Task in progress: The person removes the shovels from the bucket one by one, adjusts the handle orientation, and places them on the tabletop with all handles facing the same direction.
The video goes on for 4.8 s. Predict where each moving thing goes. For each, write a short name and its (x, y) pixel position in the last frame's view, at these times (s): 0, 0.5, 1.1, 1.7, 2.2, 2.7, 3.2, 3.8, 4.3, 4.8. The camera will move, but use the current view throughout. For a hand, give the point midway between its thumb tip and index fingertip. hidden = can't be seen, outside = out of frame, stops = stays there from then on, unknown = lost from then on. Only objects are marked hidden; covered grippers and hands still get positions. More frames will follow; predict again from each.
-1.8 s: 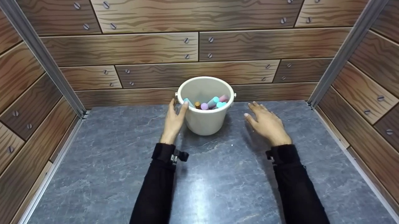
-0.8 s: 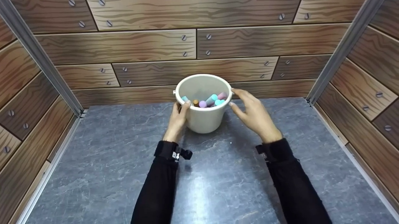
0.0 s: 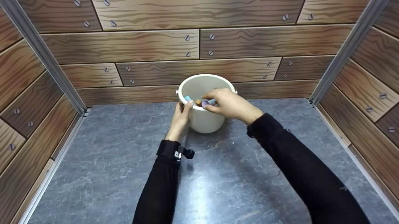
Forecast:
purple toy shovel with pink handle: (204, 104) (206, 104) (207, 103) (209, 101) (210, 99) (209, 97) (211, 90) (218, 75) (228, 66) (241, 59)
right hand: (208, 107) (206, 111) (209, 112) (211, 103) (214, 96) (216, 88) (221, 78) (233, 64) (245, 55) (262, 51)

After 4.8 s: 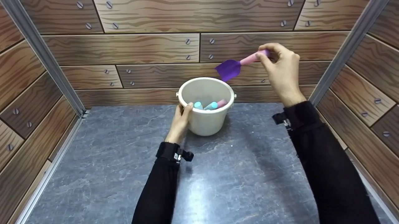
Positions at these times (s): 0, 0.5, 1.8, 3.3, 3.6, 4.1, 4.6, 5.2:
purple toy shovel with pink handle: (241, 63) (253, 65) (273, 85) (276, 104) (275, 106) (271, 112) (270, 114) (271, 116)
right hand: (261, 56) (276, 60) (291, 82) (293, 100) (292, 104) (287, 110) (283, 120) (280, 122)

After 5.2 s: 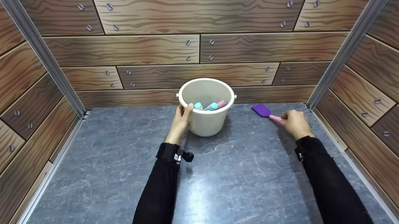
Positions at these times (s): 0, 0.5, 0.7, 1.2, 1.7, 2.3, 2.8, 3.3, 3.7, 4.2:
right hand: (280, 123) (278, 123) (278, 124) (279, 126) (277, 115) (266, 103) (256, 96) (243, 96) (230, 99) (217, 103)

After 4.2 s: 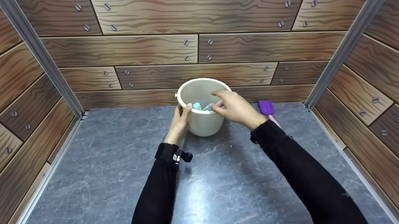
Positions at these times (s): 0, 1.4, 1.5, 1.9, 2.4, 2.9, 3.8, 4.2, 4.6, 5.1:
light blue toy shovel: (197, 106) (198, 107) (198, 107) (200, 106) (203, 105) (205, 104) (208, 103) (210, 101) (214, 96) (221, 86)
right hand: (216, 103) (202, 112) (203, 112) (203, 112) (205, 110) (207, 105) (213, 95) (217, 90) (222, 83) (233, 73)

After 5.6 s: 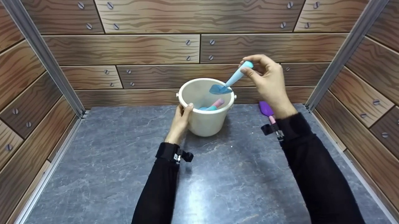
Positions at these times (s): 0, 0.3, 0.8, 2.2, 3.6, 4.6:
light blue toy shovel: (231, 82) (239, 79) (251, 79) (267, 94) (266, 109) (258, 114)
right hand: (247, 69) (255, 68) (269, 69) (283, 86) (277, 100) (271, 117)

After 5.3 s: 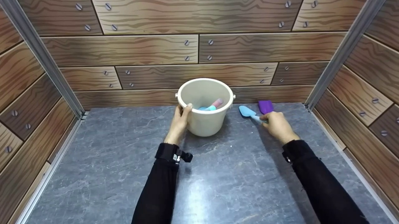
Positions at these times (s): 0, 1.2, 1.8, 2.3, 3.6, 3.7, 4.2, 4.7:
right hand: (265, 123) (258, 130) (257, 119) (255, 109) (230, 96) (228, 96) (217, 101) (219, 104)

